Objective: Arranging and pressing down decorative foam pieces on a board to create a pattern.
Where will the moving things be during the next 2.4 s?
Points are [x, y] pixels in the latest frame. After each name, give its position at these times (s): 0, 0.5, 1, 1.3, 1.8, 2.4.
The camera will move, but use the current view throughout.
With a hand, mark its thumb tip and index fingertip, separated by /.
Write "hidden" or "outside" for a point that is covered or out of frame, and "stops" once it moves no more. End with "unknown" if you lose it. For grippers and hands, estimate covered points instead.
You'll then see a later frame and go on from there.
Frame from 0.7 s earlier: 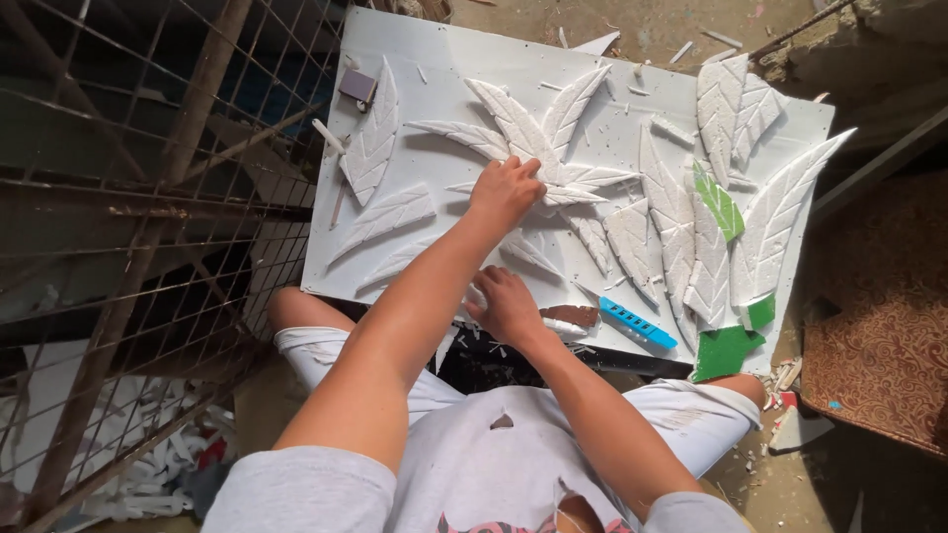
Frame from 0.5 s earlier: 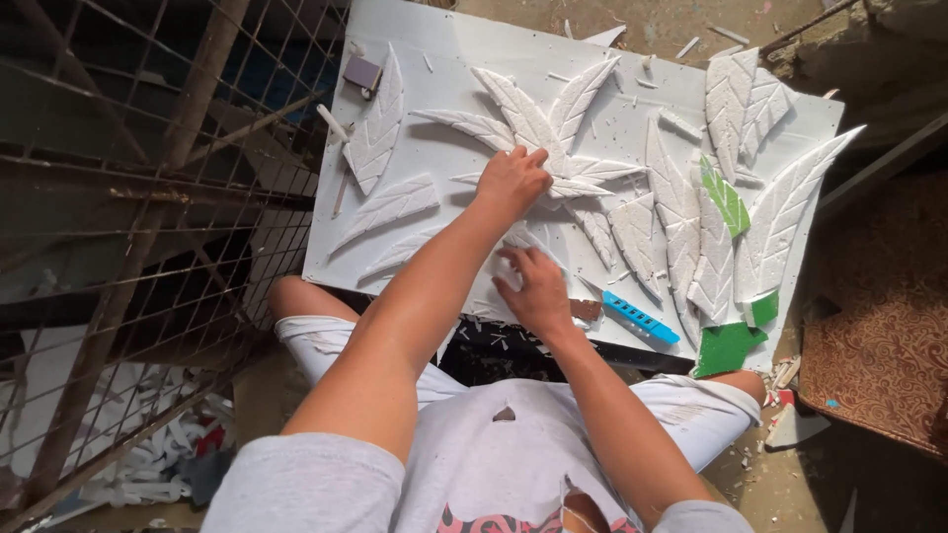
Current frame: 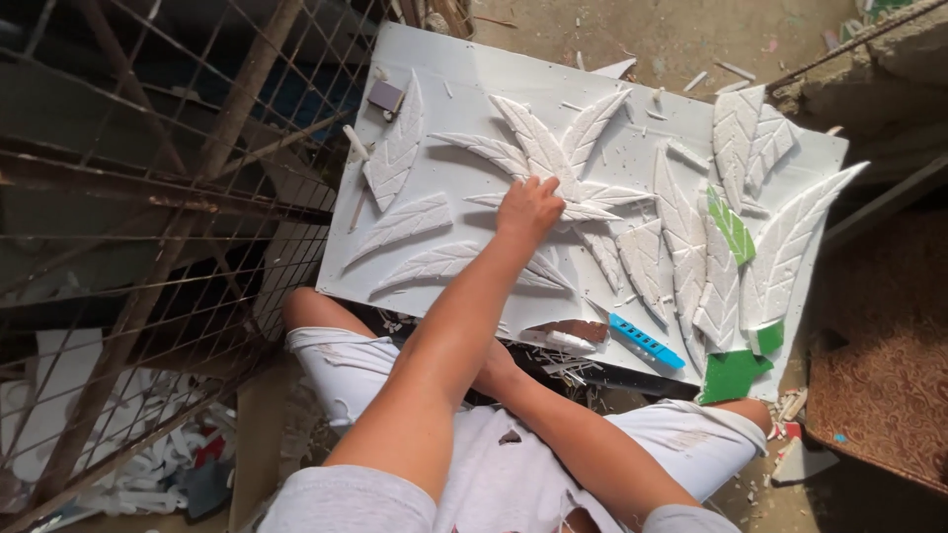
small white foam leaf: [498, 321] [548, 283] [562, 238] [565, 237] [547, 234] hidden
right hand: [452, 336]/[450, 332] [547, 290]/[552, 276] [572, 264]/[568, 259] [564, 263]/[559, 261] [521, 260]/[528, 248] [474, 300]/[479, 284]

